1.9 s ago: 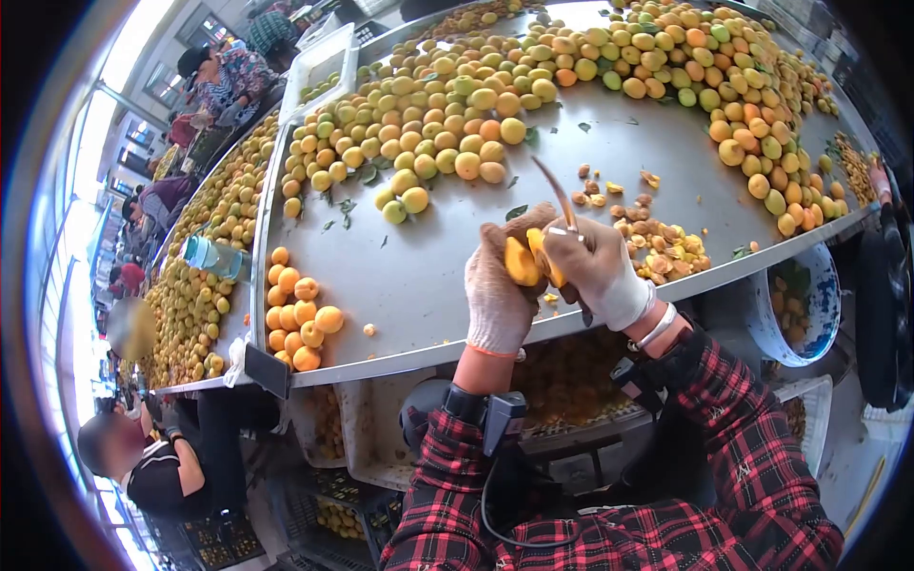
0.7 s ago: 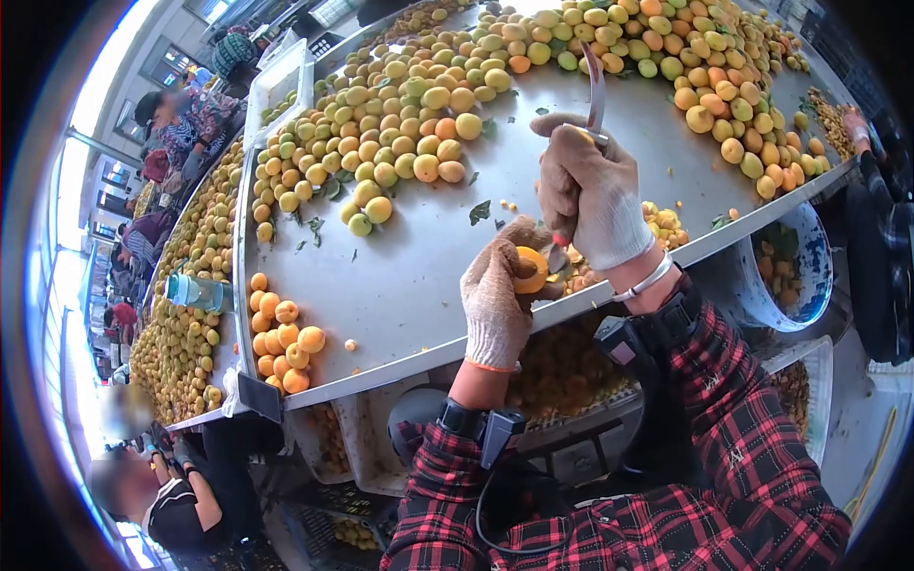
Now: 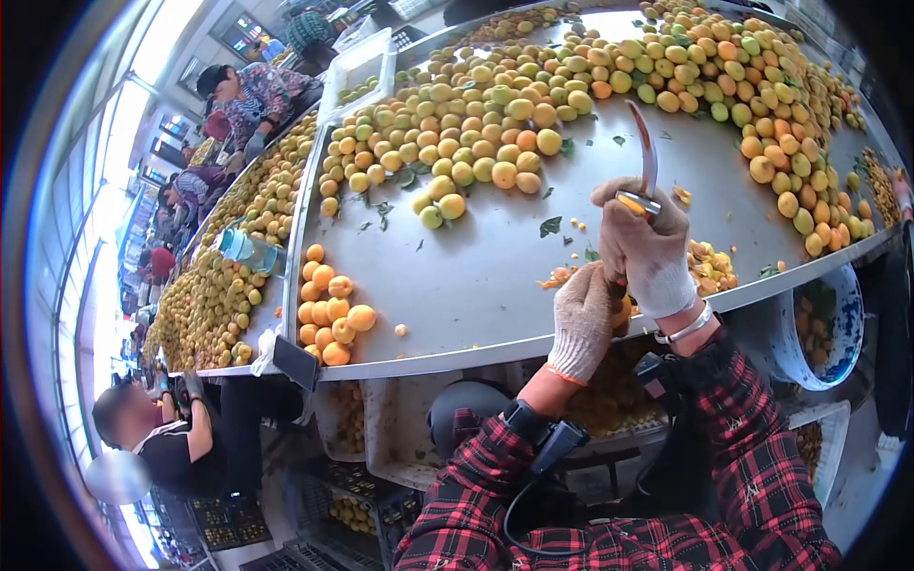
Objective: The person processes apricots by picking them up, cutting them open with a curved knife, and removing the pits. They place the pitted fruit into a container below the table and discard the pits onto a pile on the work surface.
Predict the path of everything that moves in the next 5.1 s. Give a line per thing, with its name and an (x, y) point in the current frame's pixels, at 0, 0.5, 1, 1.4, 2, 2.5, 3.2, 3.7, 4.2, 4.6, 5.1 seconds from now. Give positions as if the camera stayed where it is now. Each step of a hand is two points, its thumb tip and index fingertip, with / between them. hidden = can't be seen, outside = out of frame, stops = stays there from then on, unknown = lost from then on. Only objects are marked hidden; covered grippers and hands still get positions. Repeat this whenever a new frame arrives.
curved knife: (644, 197) (640, 217) (634, 204) (559, 272) (643, 206) (655, 205) (644, 199) (627, 208) (599, 240) (608, 228) (598, 235)
orange apricot: (620, 310) (626, 330) (579, 274) (562, 257) (578, 280) hidden hidden hidden hidden hidden hidden
yellow-green apricot: (451, 206) (451, 206) (451, 206) (451, 206) (451, 206) (451, 206) (449, 209) (534, 224) (561, 246) (573, 246) (572, 260)
left hand: (600, 269)/(614, 271) (639, 341)/(636, 303) (564, 250)/(586, 247) (549, 252)/(561, 233) (559, 257)/(581, 244) (559, 248)/(550, 225) (475, 228)/(460, 211) (551, 235)/(534, 204) (579, 261)/(558, 217) (570, 263)/(559, 218) (567, 258)/(573, 238)
right hand: (607, 205)/(599, 197) (619, 232)/(592, 237) (602, 225)/(597, 212) (578, 281)/(573, 268) (622, 226)/(630, 216) (645, 220)/(652, 216) (639, 218)/(645, 220) (626, 227)/(625, 241) (603, 257)/(603, 276) (611, 242)/(601, 252) (606, 244)/(581, 236)

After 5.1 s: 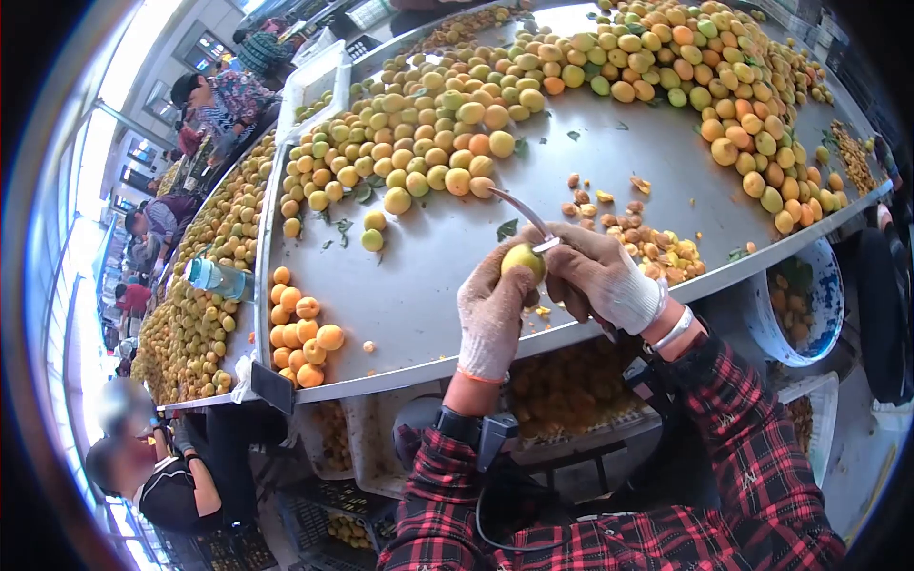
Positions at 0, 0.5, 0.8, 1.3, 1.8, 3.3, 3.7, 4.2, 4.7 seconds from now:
curved knife: (547, 238) (539, 241) (533, 244) (534, 261) (536, 263) (532, 275) (532, 276) (533, 284) (531, 285)
yellow-green apricot: (523, 266) (508, 278) (509, 275) (489, 254) (503, 263) (495, 266) stops
left hand: (518, 264)/(525, 242) (512, 267)/(526, 248) (523, 268)/(520, 250) (497, 261)/(486, 224) (515, 265)/(501, 228) (517, 269)/(525, 244) (477, 263)/(522, 235) (505, 267)/(497, 225) (506, 267)/(494, 229)
right hand: (555, 247)/(530, 240) (549, 245)/(524, 257) (535, 259)/(518, 247) (540, 271)/(544, 297) (534, 280)/(540, 296) (529, 299)/(535, 290) (526, 304)/(532, 286) stops

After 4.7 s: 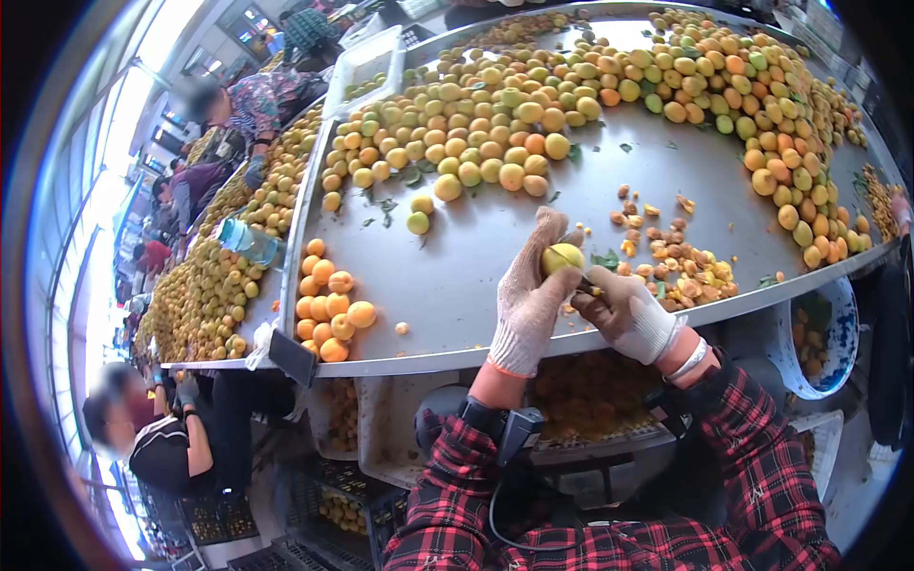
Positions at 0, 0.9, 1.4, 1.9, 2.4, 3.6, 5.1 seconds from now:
curved knife: (586, 283) (576, 269) (585, 274) (570, 296) (572, 296) (615, 238) (585, 296)
yellow-green apricot: (563, 261) (562, 259) (569, 257) (557, 270) (558, 269) (605, 285) (561, 270)
left hand: (569, 261)/(557, 224) (578, 260)/(570, 229) (592, 260)/(570, 218) (585, 270)/(576, 237) (577, 264)/(577, 222) (621, 289)/(593, 218) (520, 229)/(575, 227)
right hand: (576, 300)/(580, 284) (570, 291)/(571, 313) (571, 299)/(570, 297) (557, 326)/(560, 325) (565, 315)/(575, 340) (605, 258)/(595, 269) (555, 311)/(576, 277)

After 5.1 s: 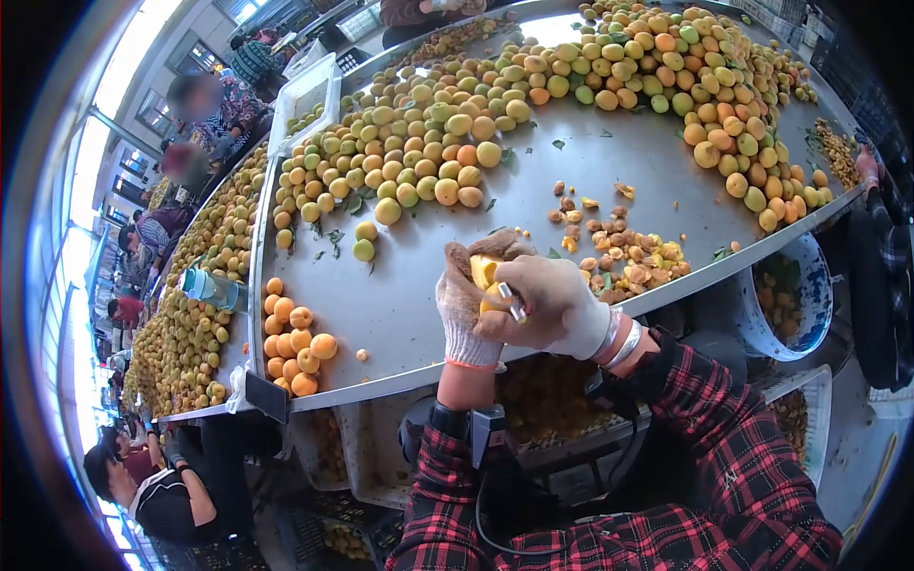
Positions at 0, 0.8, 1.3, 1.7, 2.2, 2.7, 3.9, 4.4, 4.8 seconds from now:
curved knife: (513, 303) (560, 221) (529, 251) (506, 294) (561, 219) (509, 272) (622, 180) (582, 210) (597, 223)
yellow-green apricot: (488, 280) (514, 260) (518, 256) (521, 253) (524, 249) hidden (566, 308) (572, 323) (590, 337)
left hand: (446, 246)/(501, 234) (488, 296)/(481, 253) (489, 266)/(485, 230) (465, 252)/(492, 226) (465, 254)/(498, 238) (478, 258)/(505, 242) (540, 259)/(563, 272) (576, 305)/(568, 289) (605, 344)/(594, 299)
right hand: (485, 322)/(501, 285) (538, 252)/(513, 240) (500, 272)/(494, 260) (488, 297)/(483, 260) (525, 235)/(515, 220) (499, 278)/(484, 249) (583, 167)/(565, 163) (543, 214)/(526, 219) (569, 239)/(540, 250)

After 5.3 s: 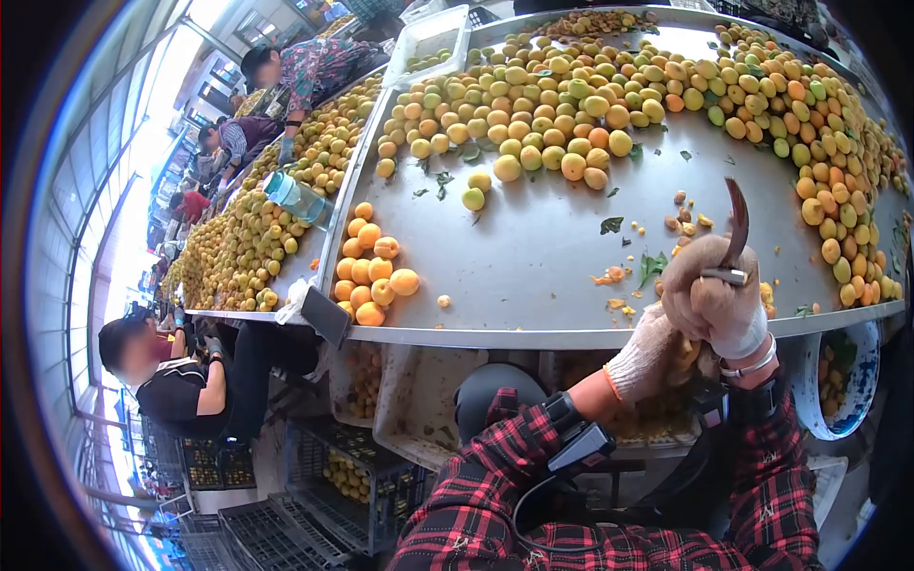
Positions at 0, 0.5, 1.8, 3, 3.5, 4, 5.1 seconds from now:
curved knife: (728, 268) (775, 220) (711, 220) (714, 207) (688, 229) (670, 237) (659, 230)
yellow-green apricot: (688, 353) (692, 340) (636, 274) hidden hidden hidden hidden
yellow-orange apricot: (573, 167) (573, 167) (573, 167) (581, 193) (634, 244) (638, 250) (630, 255)
left hand: (701, 353)/(704, 317) (699, 303)/(704, 295) (636, 259)/(654, 248) (595, 203)/(575, 201) (603, 233)/(649, 213) (614, 235)/(650, 249) (646, 263)/(631, 243)
right hand: (692, 285)/(670, 283) (758, 236)/(722, 232) (686, 230)/(682, 234) (714, 220)/(698, 202) (696, 241)/(672, 217) (680, 248)/(656, 226) (660, 247)/(655, 237)

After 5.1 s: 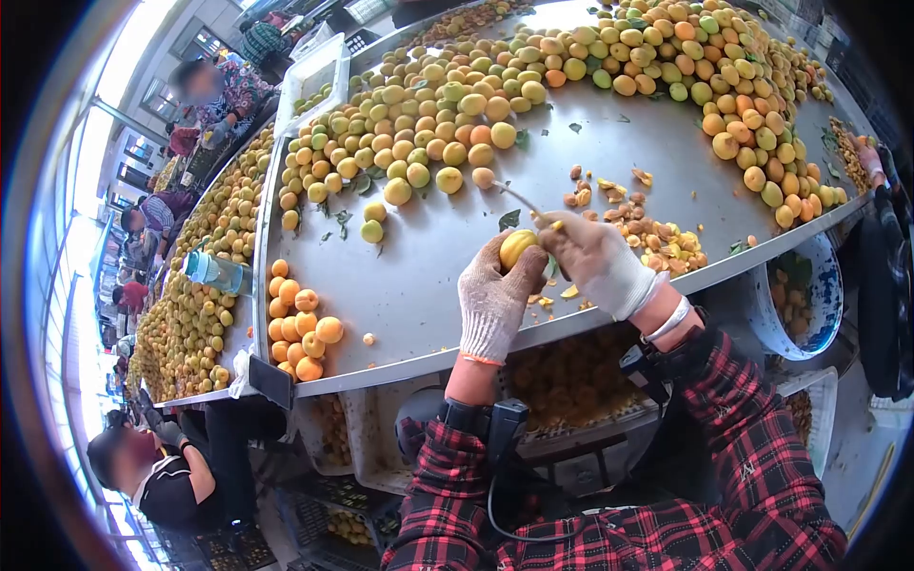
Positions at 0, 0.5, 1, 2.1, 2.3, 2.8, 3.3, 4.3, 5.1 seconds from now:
curved knife: (544, 217) (542, 245) (537, 268) (533, 272) (537, 268) (540, 266) (529, 273) (552, 222) (553, 234)
yellow-orange apricot: (520, 251) (496, 254) (506, 269) (493, 258) (497, 248) (507, 249) (504, 257) (504, 261) hidden
left hand: (538, 255)/(521, 237) (478, 245)/(506, 220) (509, 256)/(522, 237) (519, 269)/(500, 227) (480, 254)/(500, 219) (505, 258)/(497, 214) (526, 260)/(509, 229) (524, 270)/(476, 213) (521, 249)/(501, 208)
right hand: (548, 235)/(543, 225) (551, 252)/(552, 278) (532, 289)/(539, 293) (520, 295)/(532, 282) (523, 291)/(534, 276) (523, 288)/(538, 275) (521, 292)/(524, 276) (545, 239)/(535, 246) (521, 233)/(523, 251)

